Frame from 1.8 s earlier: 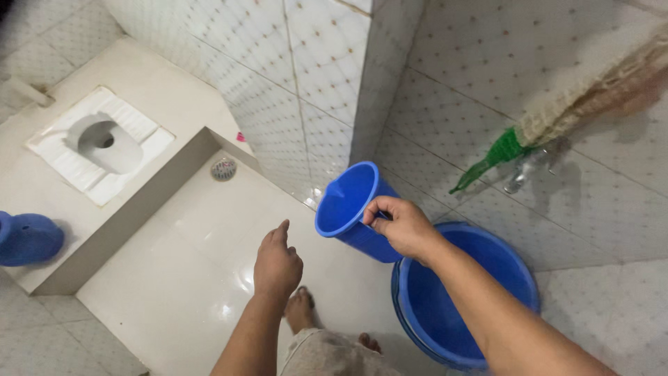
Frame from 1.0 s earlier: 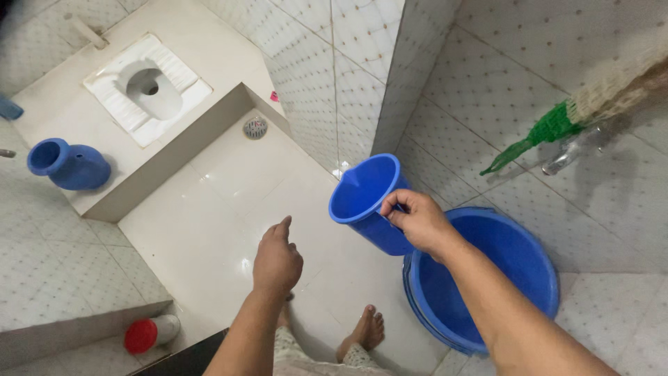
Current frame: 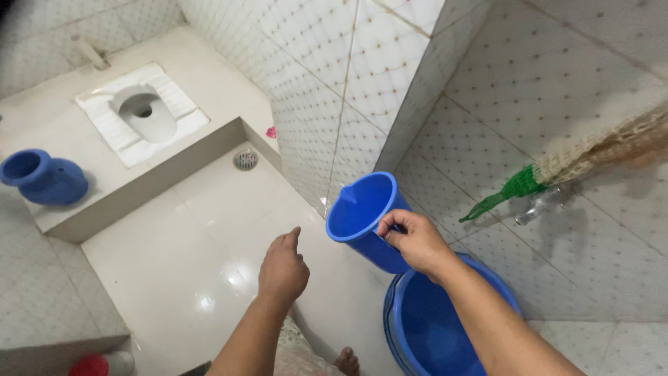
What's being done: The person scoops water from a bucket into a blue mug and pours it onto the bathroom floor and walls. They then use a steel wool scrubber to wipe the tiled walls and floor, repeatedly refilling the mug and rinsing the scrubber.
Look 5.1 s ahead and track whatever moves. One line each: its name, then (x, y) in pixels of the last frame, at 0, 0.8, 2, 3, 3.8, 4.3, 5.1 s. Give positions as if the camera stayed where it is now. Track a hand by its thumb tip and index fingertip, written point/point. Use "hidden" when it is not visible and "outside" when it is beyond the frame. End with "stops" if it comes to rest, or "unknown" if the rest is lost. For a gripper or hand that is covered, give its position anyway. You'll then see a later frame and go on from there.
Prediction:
blue plastic mug: (369, 221) (356, 228) (244, 142) (210, 59) outside outside outside
left hand: (296, 258)/(296, 228) (311, 248)/(308, 221) (200, 181)/(194, 161) (147, 118)/(143, 103) (155, 55)/(155, 40) (151, 27)/(153, 13) (145, 25)/(148, 11)
right hand: (385, 236)/(380, 235) (373, 238)/(370, 238) (259, 147)/(256, 147) (219, 54)/(214, 52) outside outside outside

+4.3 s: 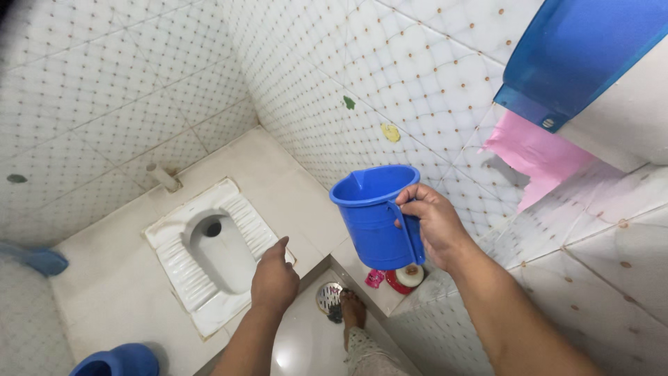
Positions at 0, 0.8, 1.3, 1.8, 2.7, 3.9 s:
blue plastic mug: (379, 217) (387, 216) (382, 202) (391, 203) (374, 239) outside
left hand: (286, 265)/(284, 236) (283, 274)/(282, 243) (269, 252)/(267, 221) (242, 268)/(237, 238) (267, 326)/(261, 288) outside
right hand: (403, 208)/(400, 203) (411, 206)/(409, 199) (406, 197)/(402, 192) (411, 194)/(408, 189) (395, 224)/(392, 218) outside

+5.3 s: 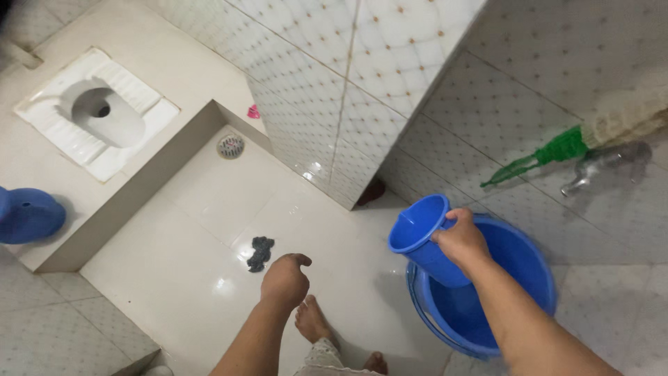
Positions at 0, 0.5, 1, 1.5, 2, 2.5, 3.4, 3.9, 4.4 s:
blue plastic mug: (429, 240) (482, 287) (469, 296) (468, 295) (465, 275) (468, 283) (329, 261) (293, 280) (381, 329)
steel wool scrubber: (260, 254) (260, 254) (260, 254) (260, 254) (260, 254) (260, 254) (263, 250) (254, 252) (293, 285)
left hand: (294, 280)/(307, 263) (354, 320)/(365, 303) (376, 314)/(383, 299) (379, 301)/(387, 290) (368, 298)/(378, 288) (351, 306)/(362, 295) (275, 271)/(271, 261) (260, 292)/(254, 285) (309, 292)/(287, 275)
right hand: (434, 236)/(452, 215) (492, 288)/(520, 273) (478, 300)/(499, 287) (447, 295)/(466, 280) (443, 287)/(459, 278) (479, 303)/(476, 302) (347, 271)/(345, 264) (319, 286)/(320, 262) (388, 349)/(389, 350)

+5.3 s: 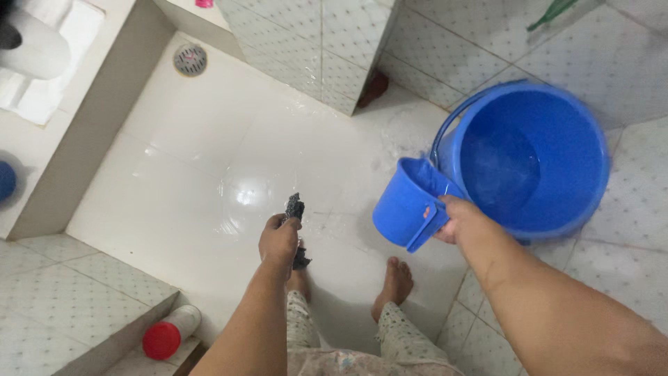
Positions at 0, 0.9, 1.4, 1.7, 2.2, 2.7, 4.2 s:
blue plastic mug: (415, 204) (372, 194) outside hidden hidden hidden (167, 360)
steel wool scrubber: (296, 228) (226, 216) outside hidden hidden hidden outside
left hand: (297, 223)/(293, 217) (226, 210)/(223, 187) outside unknown
right hand: (439, 197)/(433, 200) (404, 167)/(406, 173) unknown

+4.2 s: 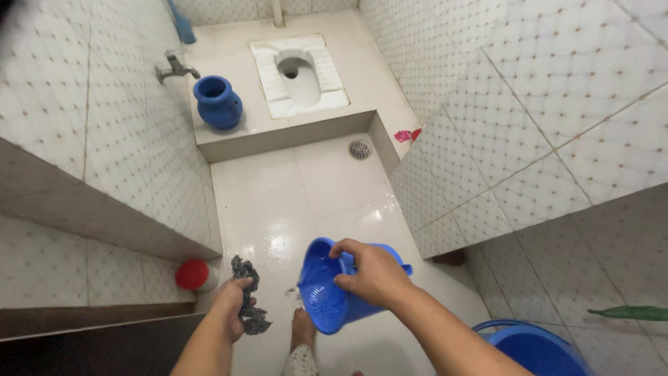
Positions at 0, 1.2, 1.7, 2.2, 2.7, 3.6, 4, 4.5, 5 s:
blue plastic mug: (344, 285) (255, 232) (349, 297) (270, 224) (390, 349) outside outside outside outside
steel wool scrubber: (247, 296) (201, 315) (187, 318) (211, 288) (230, 291) (322, 281) (369, 284) (401, 282) (414, 283)
left hand: (251, 280)/(252, 277) (202, 305)/(168, 338) (187, 312)/(143, 356) (216, 280)/(203, 273) (237, 283)/(209, 279) (331, 282)/(304, 259) (378, 286)/(373, 264) (406, 286)/(401, 268) (419, 286)/(416, 269)
right hand: (339, 285)/(336, 258) (275, 238)/(284, 215) (331, 281)/(336, 258) (292, 239)/(298, 213) (364, 311)/(367, 293) outside/(484, 364) outside outside outside

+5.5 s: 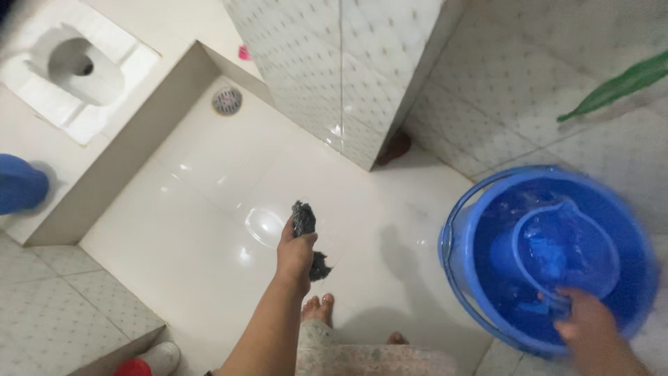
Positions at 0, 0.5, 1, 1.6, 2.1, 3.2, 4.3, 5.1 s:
blue plastic mug: (558, 252) (434, 183) (206, 151) (44, 119) (50, 95) outside outside (295, 176)
steel wool scrubber: (309, 238) (131, 308) outside outside outside outside outside outside
left hand: (314, 237)/(298, 216) (127, 303)/(107, 287) outside outside outside outside outside outside
right hand: (552, 320)/(551, 292) (458, 211)/(460, 206) (237, 155)/(239, 151) (16, 92)/(22, 98) (65, 73)/(70, 73) outside outside (308, 166)/(305, 141)

